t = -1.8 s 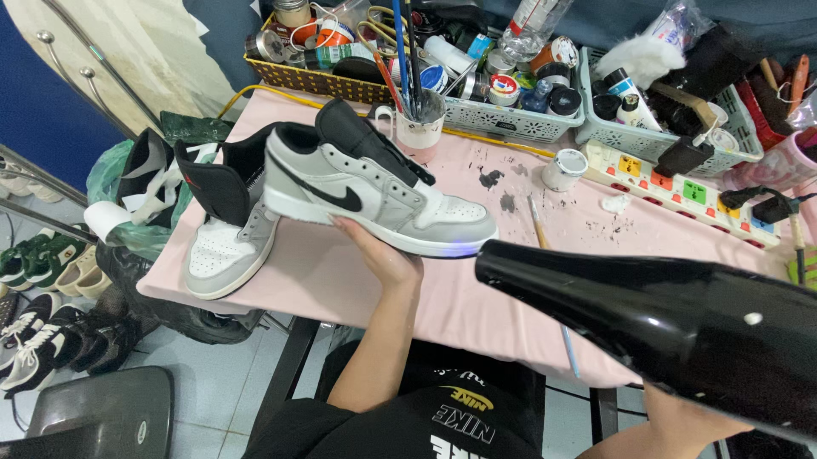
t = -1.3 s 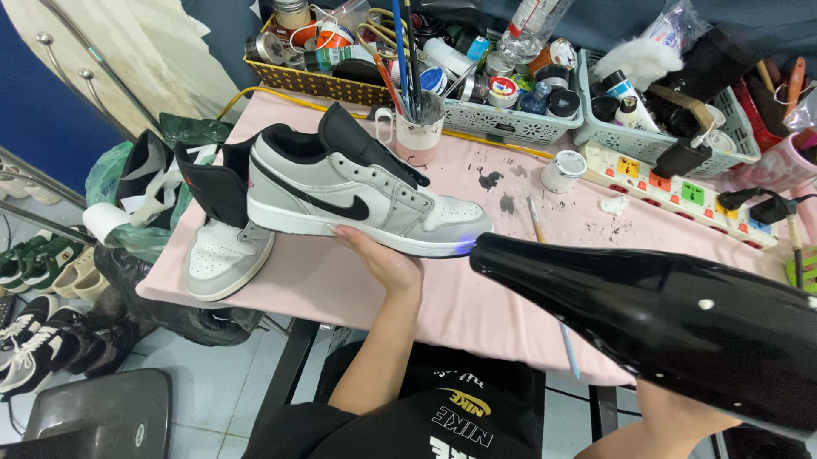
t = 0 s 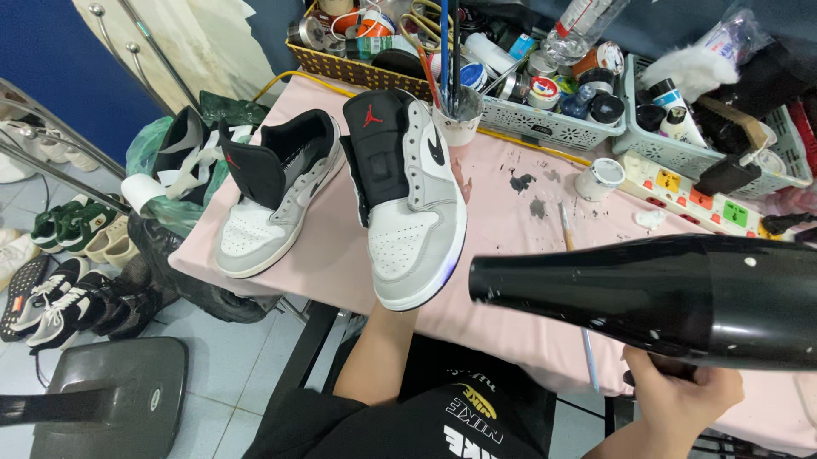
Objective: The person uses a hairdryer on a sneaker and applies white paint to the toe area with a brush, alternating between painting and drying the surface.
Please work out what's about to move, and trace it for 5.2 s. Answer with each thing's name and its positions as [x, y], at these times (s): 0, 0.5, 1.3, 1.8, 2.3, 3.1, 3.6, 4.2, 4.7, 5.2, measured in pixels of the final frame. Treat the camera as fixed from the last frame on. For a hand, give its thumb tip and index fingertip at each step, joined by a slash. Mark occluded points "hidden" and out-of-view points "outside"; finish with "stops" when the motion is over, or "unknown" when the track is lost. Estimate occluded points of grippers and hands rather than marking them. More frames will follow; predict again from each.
grey and white sneaker: [406, 198] [404, 199] [404, 205] [408, 206] [407, 204] [419, 209] [414, 209] [405, 193] [388, 186] [405, 181]
black hairdryer: [670, 300] [660, 308] [663, 301] [670, 307] [666, 326] [676, 318] [679, 314] [689, 327] [697, 349] [704, 343]
left hand: [390, 174]/[445, 150] [390, 173]/[442, 147] [407, 172]/[470, 167] [401, 177]/[460, 158] [412, 169]/[476, 165] [420, 178]/[473, 164] [407, 176]/[464, 158] [374, 195]/[416, 166] [370, 224]/[369, 194] [408, 214]/[361, 200]
right hand: [636, 335]/[664, 333] [614, 325]/[674, 320] [614, 326]/[689, 309] [621, 325]/[713, 322] [633, 340]/[727, 339] [628, 323]/[720, 317] [628, 331]/[688, 325] [642, 340]/[721, 335] [662, 335]/[754, 349] [675, 342]/[749, 344]

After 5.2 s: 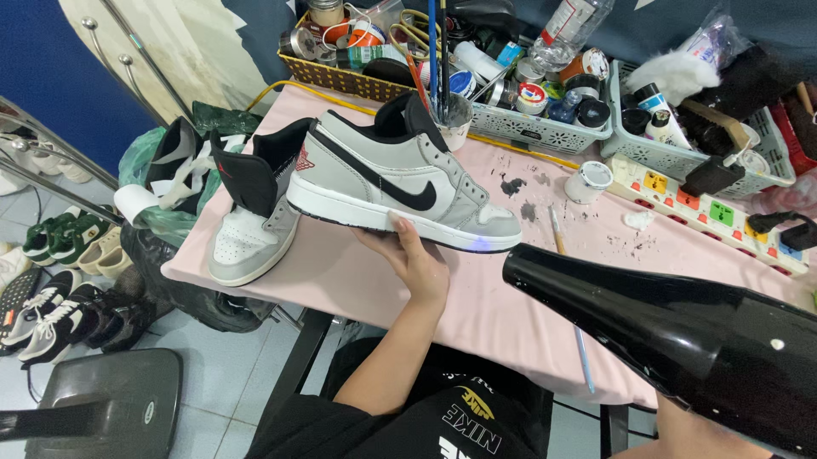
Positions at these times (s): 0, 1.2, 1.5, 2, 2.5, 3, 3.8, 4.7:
grey and white sneaker: [396, 189] [401, 185] [404, 193] [411, 201] [397, 196] [407, 199] [428, 214] [419, 219]
black hairdryer: [696, 342] [710, 321] [726, 328] [719, 339] [692, 372] [717, 342] [700, 343] [685, 327]
left hand: [399, 221]/[353, 209] [398, 223]/[362, 206] [378, 218]/[369, 198] [365, 219]/[393, 196] [371, 229]/[370, 205] [367, 224]/[381, 207] [412, 190]/[466, 176] [413, 187]/[470, 174]
right hand: [668, 342]/[740, 342] [665, 358]/[690, 359] [674, 366]/[705, 360] [668, 363]/[709, 360] [661, 362]/[754, 370] [670, 357]/[710, 359] [651, 362]/[745, 358] [631, 334]/[689, 337]

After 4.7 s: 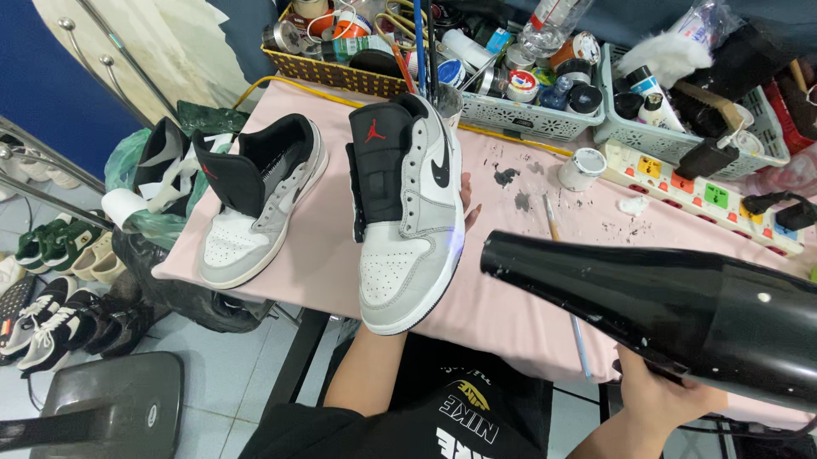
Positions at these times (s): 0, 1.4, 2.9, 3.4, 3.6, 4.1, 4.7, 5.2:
grey and white sneaker: [406, 213] [401, 198] [419, 209] [394, 192] [388, 192] [403, 198] [433, 208] [460, 205]
black hairdryer: [677, 312] [681, 346] [690, 291] [689, 332] [676, 344] [703, 319] [728, 227] [708, 234]
left hand: [397, 180]/[456, 165] [368, 210]/[410, 178] [394, 198]/[455, 182] [356, 223]/[386, 188] [353, 228]/[381, 188] [359, 217]/[392, 184] [397, 199]/[449, 180] [429, 187]/[476, 183]
right hand: [623, 321]/[681, 322] [645, 356]/[746, 357] [644, 328]/[668, 318] [640, 332]/[759, 343] [632, 340]/[759, 368] [650, 332]/[690, 332] [686, 268]/[708, 270] [677, 253]/[688, 237]

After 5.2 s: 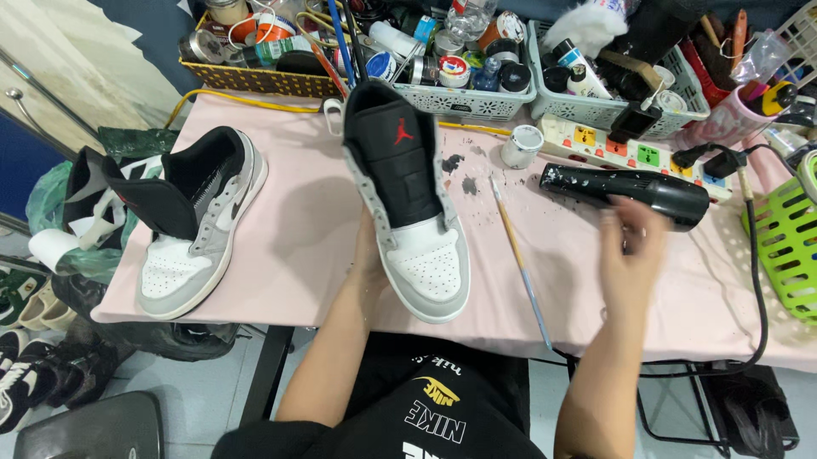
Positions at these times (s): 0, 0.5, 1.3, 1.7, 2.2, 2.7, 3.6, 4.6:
grey and white sneaker: [408, 201] [454, 187] [460, 157] [431, 167] stops
black hairdryer: [634, 198] [617, 188] stops
paintbrush with wood and blue handle: [521, 261] [522, 256] [523, 248] [558, 261] [618, 287] [604, 280] [548, 300] [579, 218]
small white paint jar: [522, 145] [522, 145] [522, 145] [522, 145] [462, 189] [468, 200] [439, 210] [419, 180]
left hand: [369, 189]/[418, 178] [412, 173]/[432, 176] [460, 169]/[446, 124] [470, 196]/[462, 146] [464, 229]/[453, 150] [456, 230]/[460, 182] [437, 238]/[431, 189] [417, 209]/[411, 161]
right hand: [615, 218]/[624, 201] [501, 206]/[478, 200] [512, 250]/[525, 230] [566, 246]/[555, 242] [613, 275]/[617, 260] [619, 275]/[597, 274] [483, 247]/[484, 238] [566, 203]/[547, 206]

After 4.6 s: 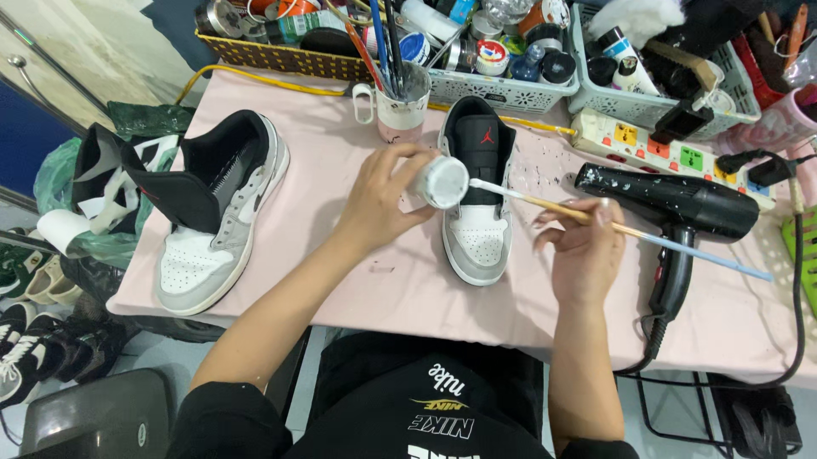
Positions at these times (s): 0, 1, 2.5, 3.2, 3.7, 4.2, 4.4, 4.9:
paintbrush with wood and blue handle: [615, 228] [622, 315] [654, 301] [621, 310] [626, 311] [632, 303] [615, 303] [603, 307]
small white paint jar: [440, 182] [382, 186] stops
left hand: [434, 210]/[431, 159] [393, 211]/[372, 160] [485, 238]/[482, 176] [479, 205]/[481, 175] [479, 204]/[480, 174] [476, 191]/[477, 177] [466, 193]/[469, 179] [457, 207]/[463, 189]
right hand: [600, 209]/[578, 211] [535, 268]/[544, 272] [617, 268]/[622, 276] [525, 267]/[536, 268] [527, 262]/[538, 265] [523, 260]/[534, 265] [516, 267]/[526, 267] [506, 268]/[516, 266]

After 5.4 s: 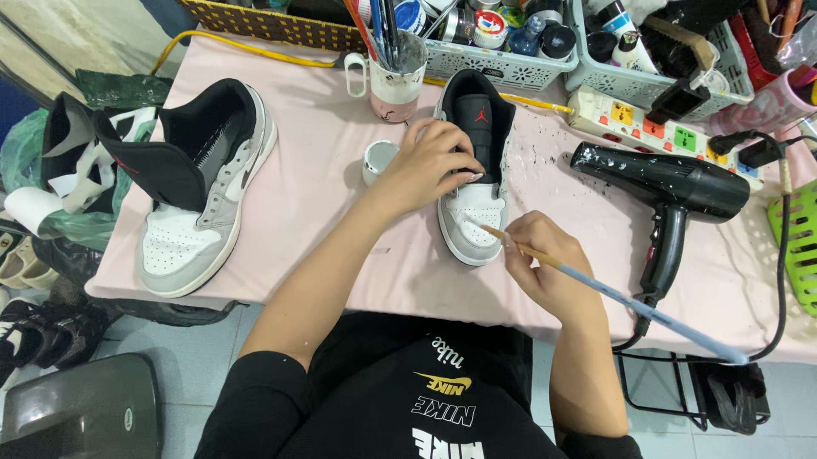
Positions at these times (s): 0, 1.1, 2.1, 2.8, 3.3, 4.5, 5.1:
paintbrush with wood and blue handle: [600, 288] [613, 267] [605, 255] [612, 252] [620, 251] [597, 274] [596, 271]
right hand: [506, 244]/[516, 244] [514, 229]/[526, 230] [502, 221]/[517, 224] [516, 225]/[526, 226] [520, 226]/[529, 226] [507, 242]/[518, 242] [493, 240]/[506, 239]

